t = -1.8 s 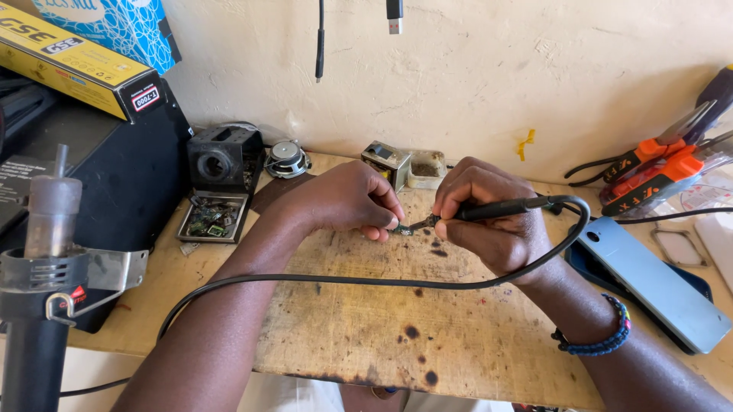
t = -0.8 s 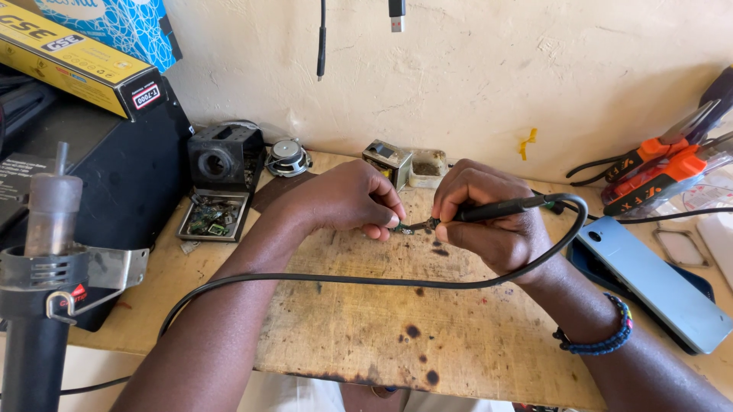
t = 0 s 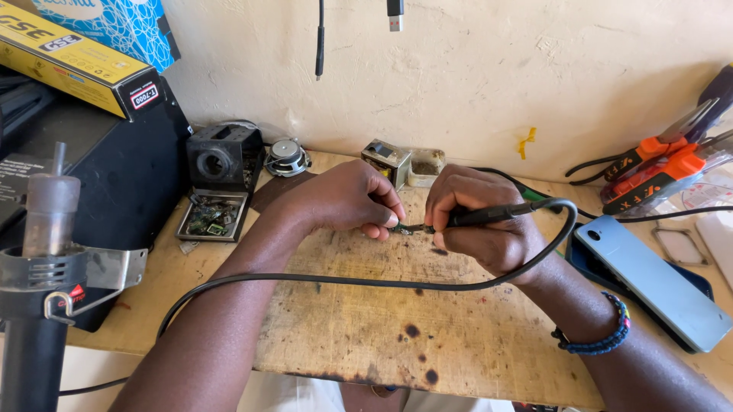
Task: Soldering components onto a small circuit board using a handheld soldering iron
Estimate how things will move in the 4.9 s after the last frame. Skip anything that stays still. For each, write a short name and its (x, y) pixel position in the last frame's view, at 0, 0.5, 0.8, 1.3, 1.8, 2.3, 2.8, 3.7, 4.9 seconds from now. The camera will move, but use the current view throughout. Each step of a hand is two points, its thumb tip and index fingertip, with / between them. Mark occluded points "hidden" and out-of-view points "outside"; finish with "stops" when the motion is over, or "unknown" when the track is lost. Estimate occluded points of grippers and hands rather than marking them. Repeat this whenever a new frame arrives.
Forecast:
black corded soldering iron: (467, 219) (467, 221) (467, 222) (488, 200) (491, 172) (479, 168) (476, 167) (558, 134) (467, 191)
right hand: (423, 235)/(439, 233) (423, 237)/(436, 233) (422, 237)/(436, 235) (450, 203)/(456, 198) (464, 181)/(467, 167) (453, 181)/(461, 168) (449, 168)/(460, 160) (561, 112)/(593, 122) (431, 197)/(448, 185)

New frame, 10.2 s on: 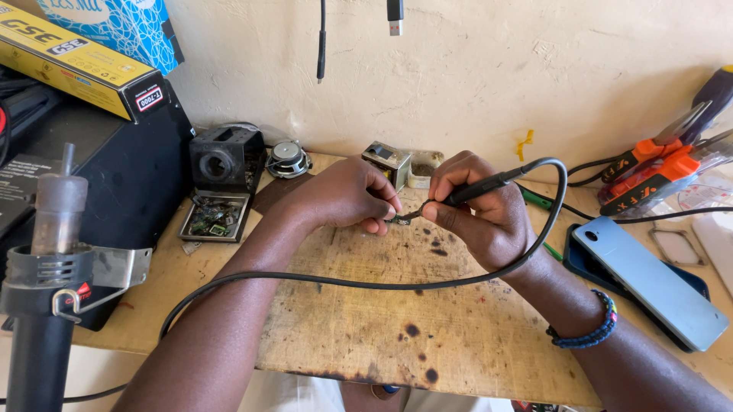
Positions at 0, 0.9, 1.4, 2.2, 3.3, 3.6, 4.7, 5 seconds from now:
black corded soldering iron: (458, 197) (453, 201) (458, 198) (471, 186) (480, 189) (481, 189) (493, 164) (503, 159)
small green circuit board: (399, 221) (400, 221) (399, 221) (420, 189) (424, 177) (424, 176) (414, 176) (406, 185)
left hand: (392, 212)/(399, 214) (393, 213)/(400, 213) (393, 213)/(400, 214) (409, 188)/(416, 179) (409, 172)/(418, 160) (410, 172)/(418, 158) (405, 167)/(410, 159) (399, 172)/(405, 168)
right hand: (423, 204)/(437, 196) (413, 210)/(426, 205) (418, 208)/(430, 201) (436, 186)/(439, 176) (436, 177)/(444, 172) (436, 176)/(442, 173) (468, 159)/(470, 151) (484, 148)/(497, 150)

